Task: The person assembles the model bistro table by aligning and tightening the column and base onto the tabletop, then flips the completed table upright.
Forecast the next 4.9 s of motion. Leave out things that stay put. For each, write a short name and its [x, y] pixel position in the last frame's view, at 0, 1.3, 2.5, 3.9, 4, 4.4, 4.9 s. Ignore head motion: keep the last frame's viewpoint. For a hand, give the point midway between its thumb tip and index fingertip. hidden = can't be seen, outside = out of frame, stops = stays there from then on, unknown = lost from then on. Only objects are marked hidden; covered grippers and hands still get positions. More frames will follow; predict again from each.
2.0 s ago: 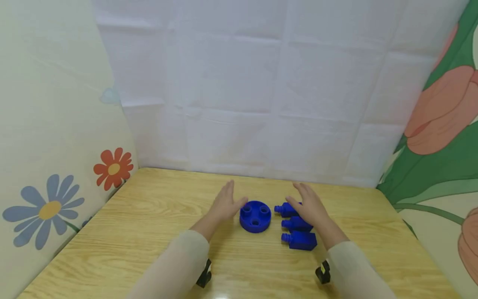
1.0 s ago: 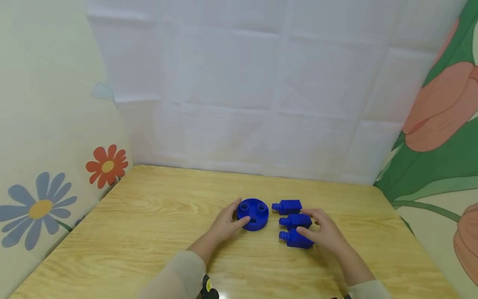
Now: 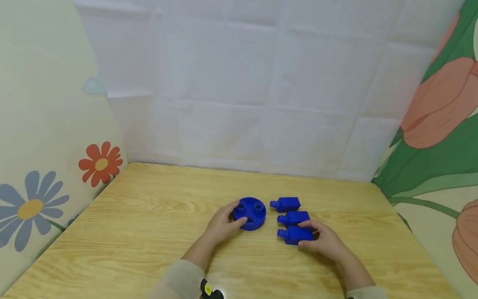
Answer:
blue table leg with threaded tip: [297, 236] [278, 200] [258, 199] [258, 198] [259, 198] stops
right hand: [282, 233] [262, 194] [238, 192] [241, 189] [241, 189] [245, 188] [248, 187]

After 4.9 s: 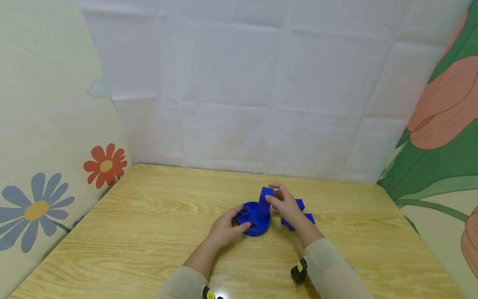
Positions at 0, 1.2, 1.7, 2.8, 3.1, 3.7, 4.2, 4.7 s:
right hand: [252, 189] [255, 193] [257, 197] [254, 199] [249, 200] [244, 196] [246, 194] [246, 191]

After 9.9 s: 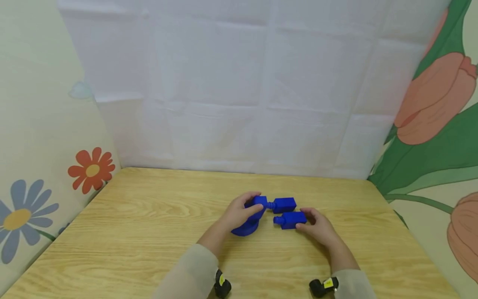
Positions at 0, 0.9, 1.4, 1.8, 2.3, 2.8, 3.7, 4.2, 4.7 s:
round blue tabletop with three sockets: [243, 220] [239, 217] [238, 213] [237, 211] [239, 211] [242, 214] [248, 220] stops
blue table leg with threaded tip: [258, 207] [255, 206] [249, 209] [242, 209] [241, 209] [237, 213] stops
blue table leg with threaded tip: [291, 220] [291, 221] [291, 220] [291, 212] [289, 210] [284, 207] [275, 209] [262, 211] [257, 212]
left hand: [246, 197] [246, 198] [237, 205] [231, 205] [234, 203] [226, 205] [219, 205] stops
right hand: [282, 215] [281, 215] [281, 215] [282, 210] [280, 208] [275, 204] [259, 199] [243, 201] [237, 204]

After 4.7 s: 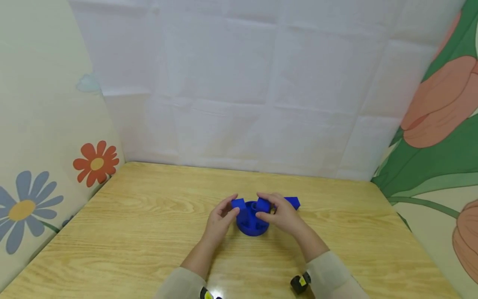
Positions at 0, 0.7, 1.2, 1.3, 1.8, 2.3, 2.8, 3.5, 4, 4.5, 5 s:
right hand: [241, 202] [244, 200] [251, 199] [251, 199] [254, 201] [256, 205] [259, 209] [251, 213] [248, 212] [238, 206] [240, 202]

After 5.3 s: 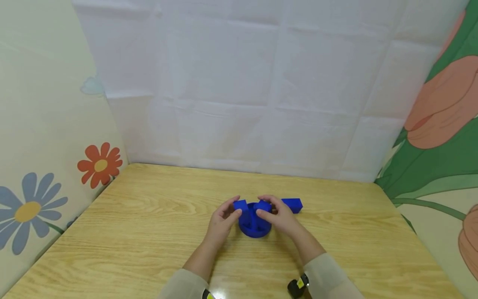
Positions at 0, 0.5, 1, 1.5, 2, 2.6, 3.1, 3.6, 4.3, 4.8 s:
right hand: [242, 203] [243, 202] [248, 202] [254, 205] [254, 206] [260, 208] [255, 212] stops

